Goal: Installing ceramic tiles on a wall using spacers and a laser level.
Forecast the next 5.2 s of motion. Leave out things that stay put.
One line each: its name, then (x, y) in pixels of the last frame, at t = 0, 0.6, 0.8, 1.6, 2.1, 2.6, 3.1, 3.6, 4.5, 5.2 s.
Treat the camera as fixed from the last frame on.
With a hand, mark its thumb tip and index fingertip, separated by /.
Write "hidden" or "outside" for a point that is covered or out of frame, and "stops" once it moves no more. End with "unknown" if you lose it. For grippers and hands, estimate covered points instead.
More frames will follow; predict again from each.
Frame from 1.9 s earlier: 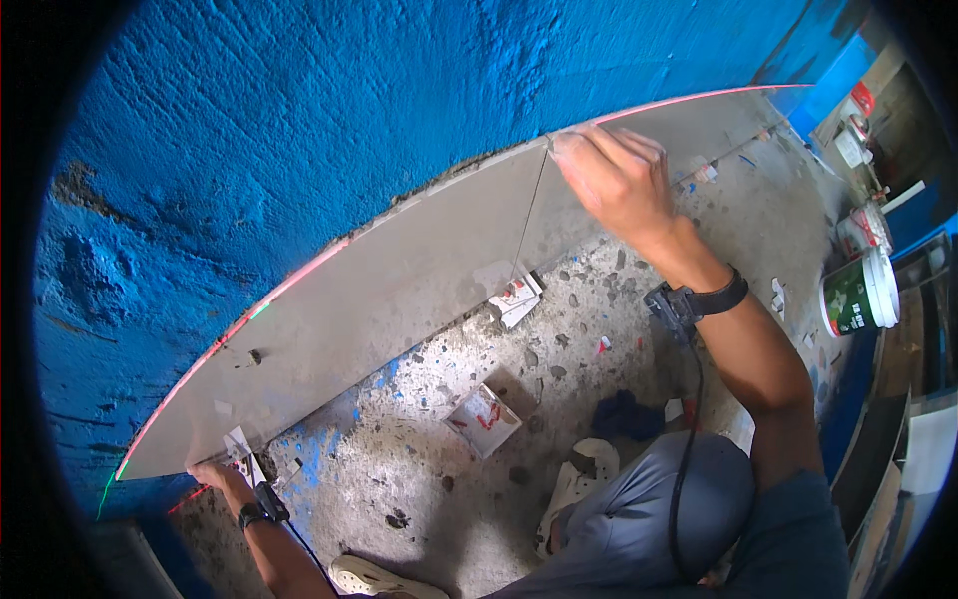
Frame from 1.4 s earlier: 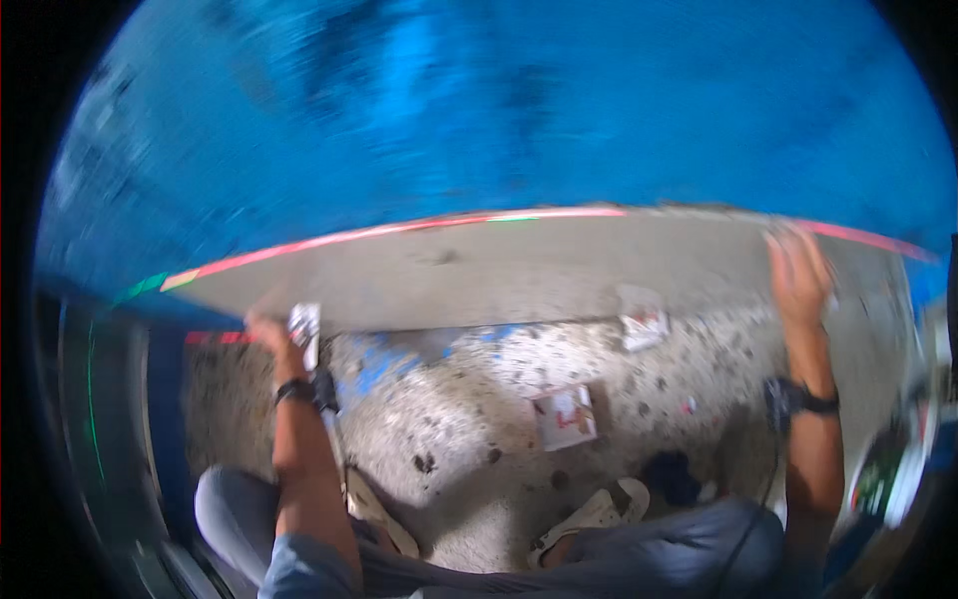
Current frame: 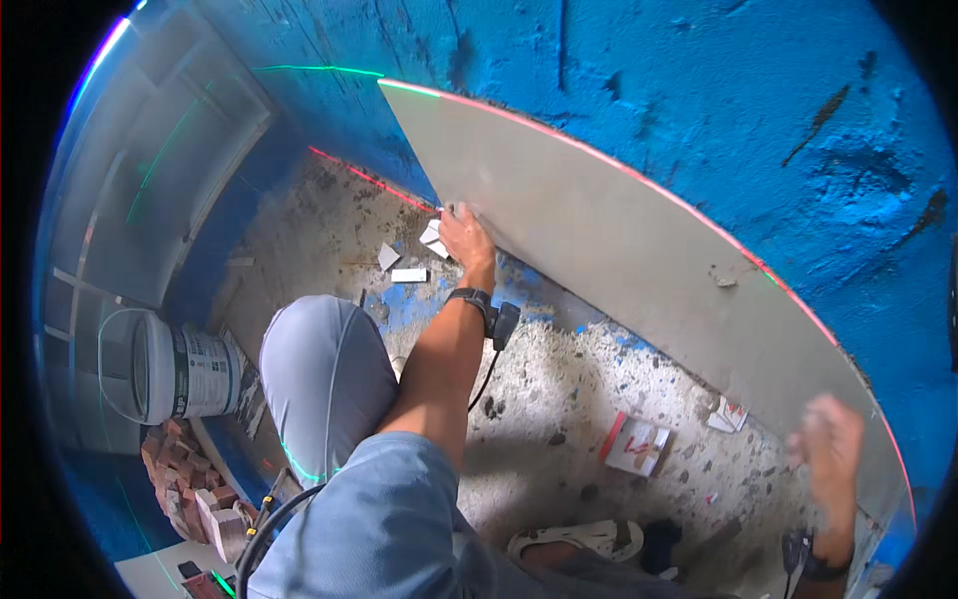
left hand: (465, 206)/(448, 209) (458, 226)/(454, 223) (457, 232)/(457, 228) (456, 228)/(456, 224) (460, 231)/(458, 225) (461, 230)/(460, 223) (460, 226)/(461, 216) (452, 220)/(443, 210) (445, 218)/(435, 210) (420, 152)/(411, 148)
right hand: (806, 413)/(798, 422) (529, 279)/(523, 282) (526, 264)/(522, 265) (527, 261)/(523, 259) (518, 264)/(522, 258) (518, 267)/(523, 258) (514, 260)/(521, 250) (505, 243)/(509, 247) (498, 249)/(503, 246) (612, 305)/(611, 316)

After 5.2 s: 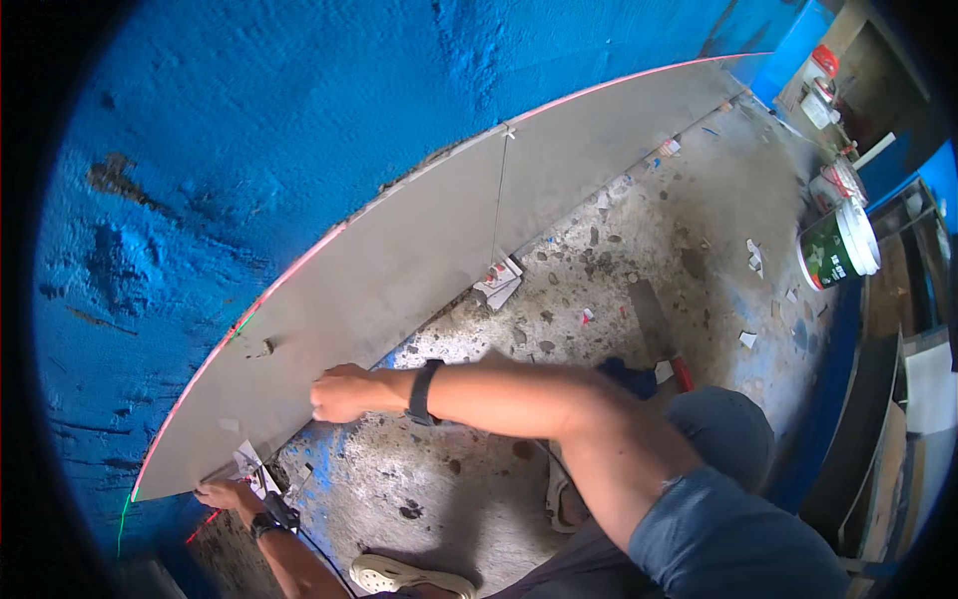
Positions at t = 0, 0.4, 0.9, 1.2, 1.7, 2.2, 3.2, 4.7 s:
left hand: (196, 480)/(193, 482) (187, 501)/(188, 501) (169, 522)/(165, 515) (235, 439)/(236, 442) (366, 457)/(359, 451) (453, 480)/(441, 476) (434, 474)/(433, 473) (416, 484)/(411, 489)
right hand: (318, 408)/(333, 407) (525, 332)/(525, 317) (547, 154)/(525, 133) (533, 153)/(513, 137) (534, 144)/(519, 129) (508, 143)/(501, 158) (529, 131)/(506, 159) (486, 276)/(485, 281)

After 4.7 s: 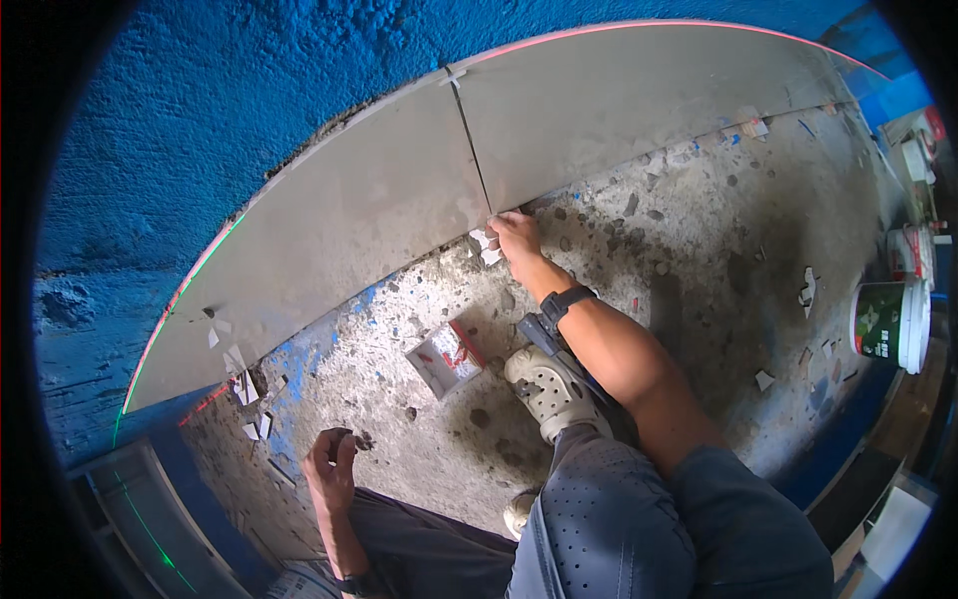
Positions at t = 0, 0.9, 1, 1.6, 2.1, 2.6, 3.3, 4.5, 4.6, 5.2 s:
left hand: (348, 438)/(346, 438) (264, 432)/(279, 448) (252, 431)/(267, 448) (178, 444)/(185, 446) (191, 387)/(200, 382) (196, 400)/(199, 385) (185, 391)/(187, 381) (187, 392)/(189, 379) (191, 389)/(193, 376) (181, 399)/(187, 383)
right hand: (490, 218)/(488, 224) (513, 274)/(522, 291) (514, 279)/(526, 293) (485, 208)/(483, 200) (424, 267)/(414, 256) (508, 319)/(509, 311) (495, 315)/(498, 310) (508, 242)/(507, 237) (514, 225)/(511, 220) (508, 76)/(494, 99)

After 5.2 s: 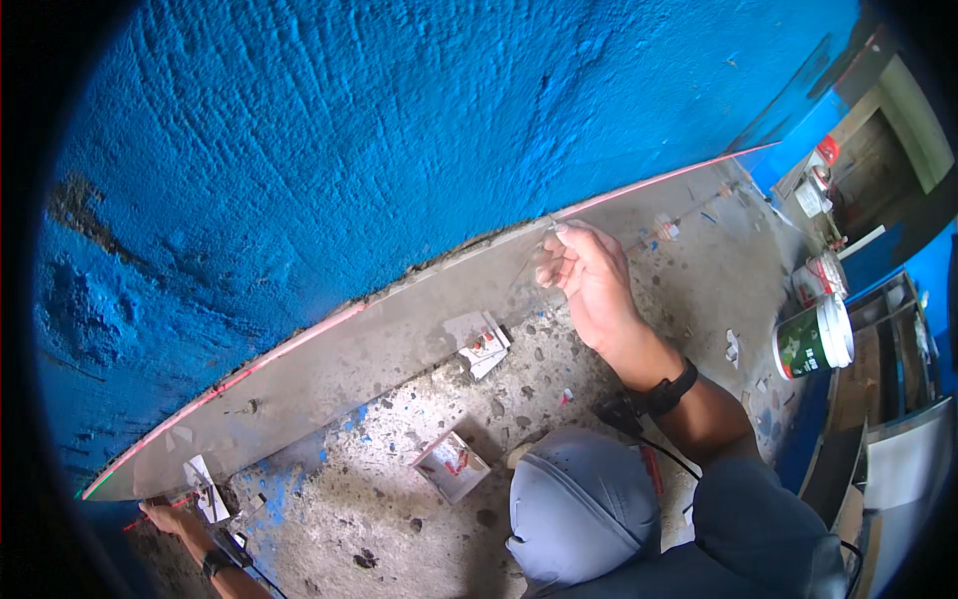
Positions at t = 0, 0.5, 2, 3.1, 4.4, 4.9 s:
blue cloth: hidden hidden hidden (605, 438) (605, 438) (574, 451)
left hand: (140, 505)/(144, 489) (138, 505)/(140, 491) (136, 494)/(137, 485) (119, 493)/(122, 483) (123, 504)/(109, 493) (118, 505)/(121, 494)
right hand: (569, 225)/(552, 239) (565, 221)/(541, 237) (479, 341)/(477, 344) (538, 271)/(545, 271) (530, 373)/(526, 367) (584, 467)/(586, 457)

